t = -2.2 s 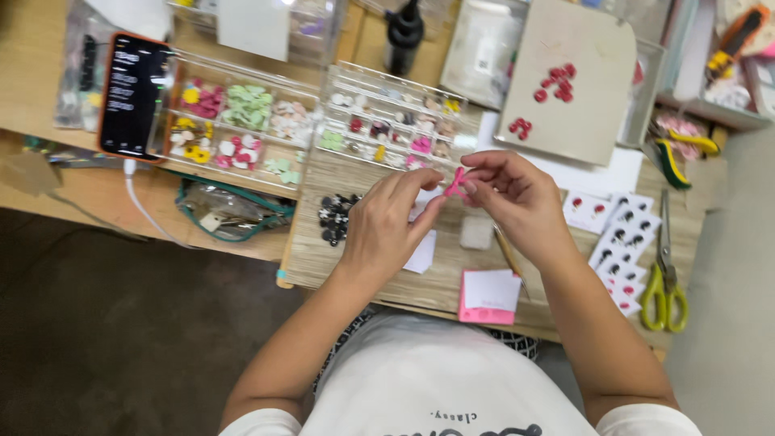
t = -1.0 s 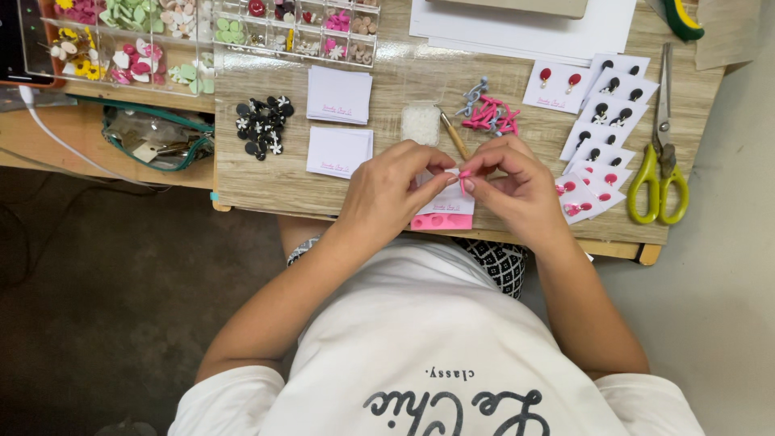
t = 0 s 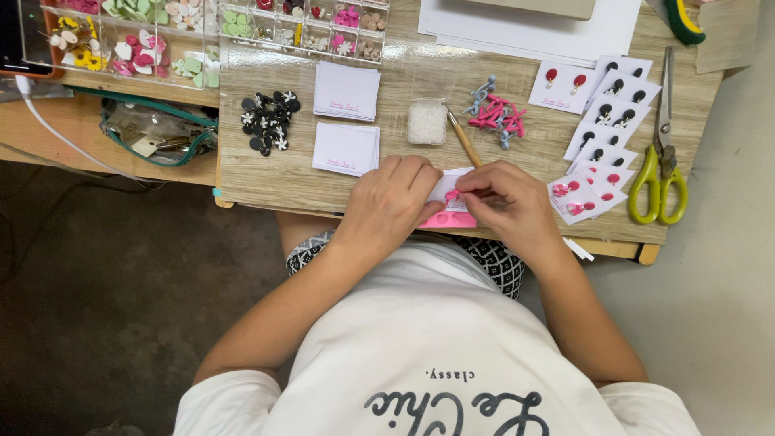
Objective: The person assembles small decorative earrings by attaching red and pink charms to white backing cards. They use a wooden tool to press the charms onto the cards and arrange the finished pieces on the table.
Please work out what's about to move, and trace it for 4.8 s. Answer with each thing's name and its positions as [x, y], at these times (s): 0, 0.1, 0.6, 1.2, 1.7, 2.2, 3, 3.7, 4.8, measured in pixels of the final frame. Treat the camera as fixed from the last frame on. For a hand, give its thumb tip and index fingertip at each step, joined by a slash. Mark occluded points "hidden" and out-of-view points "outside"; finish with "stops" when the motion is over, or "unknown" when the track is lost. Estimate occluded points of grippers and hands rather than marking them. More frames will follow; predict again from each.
pink bow earring: [453, 195] [448, 198] [448, 194] [447, 186] [434, 179] [404, 172] [395, 160] [400, 160] [429, 167]
white backing card: [446, 191] [446, 191] [450, 190] [465, 192] [452, 188] [422, 185] [408, 174] [408, 174] [429, 189]
left hand: [438, 202]/[430, 177] [436, 202]/[433, 174] [438, 203]/[442, 176] [442, 202]/[441, 169] [434, 188]/[428, 166] [402, 172]/[400, 161] [394, 167]/[395, 152] [397, 171]/[397, 150] [429, 197]/[424, 154]
right hand: [460, 195]/[461, 185] [458, 195]/[458, 190] [458, 192]/[459, 189] [482, 181]/[482, 158] [467, 179]/[467, 161] [449, 129]/[449, 119] [434, 127]/[437, 125] [428, 127]/[421, 123] [440, 166]/[443, 160]

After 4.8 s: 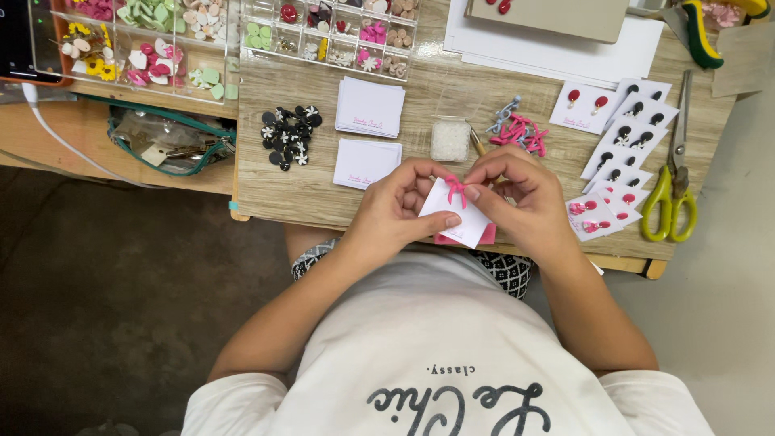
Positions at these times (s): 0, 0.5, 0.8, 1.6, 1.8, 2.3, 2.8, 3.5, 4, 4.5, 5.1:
pink bow earring: [455, 189] [510, 171] [512, 175] [504, 187] [497, 190] [502, 197] [491, 198] [483, 188] [476, 187] [480, 188] [478, 193]
white backing card: [458, 213] [475, 210] [492, 219] stops
wooden tool with metal tips: [478, 143] [478, 143] [478, 143] [478, 143] [478, 143] [478, 143] [478, 143] [499, 161] [518, 166] [638, 249] [593, 265]
left hand: [456, 220]/[451, 175] [470, 205]/[471, 174] [482, 185]/[483, 194] [500, 193]/[504, 192] [495, 191]/[495, 193] [502, 206]/[503, 195] [496, 210]/[498, 181] [483, 199]/[491, 161] [479, 198]/[482, 164] [477, 202]/[475, 179] [480, 205]/[482, 186]
right hand: [466, 188]/[469, 182] [520, 174]/[515, 176] [520, 175]/[515, 181] [505, 191]/[498, 196] [500, 193]/[492, 198] [511, 201]/[498, 204] [503, 201]/[494, 208] [507, 179]/[514, 175] [524, 191]/[537, 189] [587, 216]/[609, 213] [519, 226]/[535, 232]

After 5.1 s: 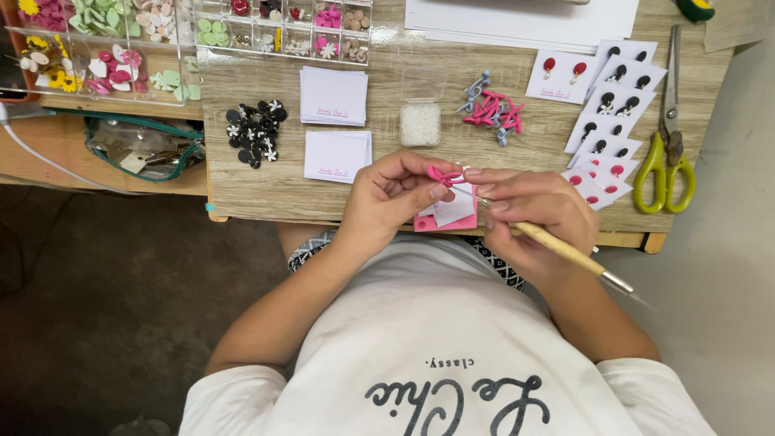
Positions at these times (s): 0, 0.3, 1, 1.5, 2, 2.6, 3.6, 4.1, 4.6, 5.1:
wooden tool with metal tips: [553, 245] [550, 237] [546, 226] [515, 239] [514, 238] [538, 219] [528, 218] [536, 215] [545, 209] [541, 214]
right hand: [479, 208]/[493, 214] [473, 202]/[488, 207] [469, 198]/[483, 200] [460, 197]/[463, 204] [459, 197]/[465, 199] [468, 190]/[482, 189] [460, 187]/[469, 187] [470, 186]/[483, 185] stops

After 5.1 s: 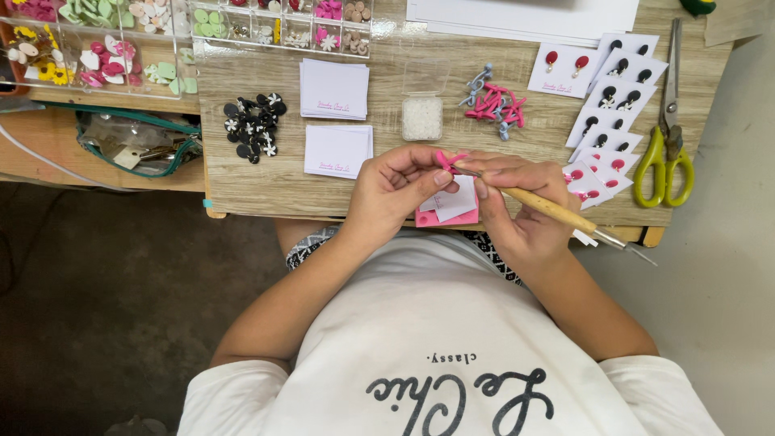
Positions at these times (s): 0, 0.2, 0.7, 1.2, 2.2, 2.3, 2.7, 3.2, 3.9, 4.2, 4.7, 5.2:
wooden tool with metal tips: [551, 208] [544, 212] [553, 205] [549, 209] [550, 205] [550, 205] [543, 209] [539, 210] [530, 214] [532, 210] [543, 209] [544, 214]
left hand: [448, 175]/[452, 160] [449, 176]/[452, 160] [450, 176]/[453, 160] [449, 176]/[453, 160] [445, 176]/[451, 161] [445, 176]/[451, 161] [449, 176]/[451, 160] [447, 172]/[453, 157] [451, 175]/[453, 159] [446, 174]/[453, 160] [444, 174]/[459, 157] [434, 184]/[450, 164]

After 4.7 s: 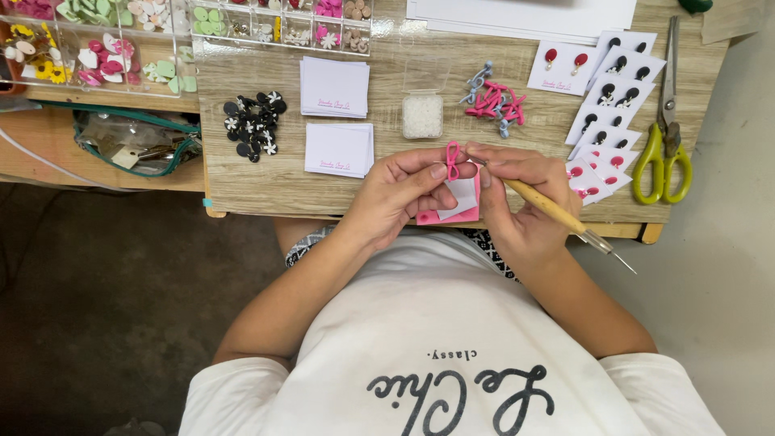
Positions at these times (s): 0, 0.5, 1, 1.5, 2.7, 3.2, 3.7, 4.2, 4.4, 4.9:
pink bow earring: [452, 161] [444, 172] [432, 215] [434, 225] [422, 211] [423, 212] [421, 216] [419, 192] [414, 173] [355, 90]
wooden tool with metal tips: [545, 205] [546, 209] [543, 252] [554, 266] [503, 301] [497, 310] [490, 295] [496, 267] [478, 237] [480, 100]
left hand: [445, 170]/[460, 154] [436, 180]/[451, 161] [423, 222]/[439, 202] [423, 237]/[436, 214] [407, 227]/[423, 187] [414, 225]/[422, 180] [413, 228]/[433, 186] [412, 206]/[433, 167] [410, 187]/[428, 146] [351, 103]/[363, 57]
right hand: [480, 170]/[495, 171] [476, 180]/[493, 180] [471, 231]/[487, 229] [475, 265]/[488, 257] [457, 275]/[465, 276] [459, 289]/[440, 294] [455, 278]/[440, 274] [468, 251]/[449, 245] [469, 231]/[464, 224] [491, 129]/[487, 96]

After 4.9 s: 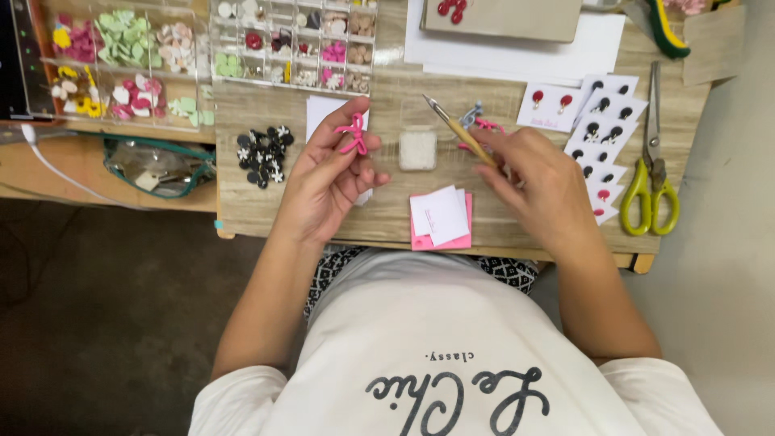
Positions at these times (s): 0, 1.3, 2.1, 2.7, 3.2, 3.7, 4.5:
pink bow earring: [355, 133] [369, 126] [468, 190] [500, 199] [500, 201] [457, 204] [449, 197]
white backing card: [444, 214] [444, 214] [444, 214] [446, 213] [448, 215] [451, 206] [461, 205]
wooden tool with metal tips: [470, 142] [461, 79] [449, 112] stops
left hand: [351, 145]/[363, 104] [360, 127]/[367, 85] [408, 197]/[405, 192] [444, 217]/[444, 178] [447, 198]/[451, 188] [441, 197]/[444, 184] [450, 219]/[448, 183]
right hand: [479, 168]/[475, 139] [475, 87]/[482, 97] [472, 186]/[467, 179] [507, 196]/[500, 182] [506, 205]/[512, 195] [463, 209]/[469, 205] [469, 211]/[462, 199]

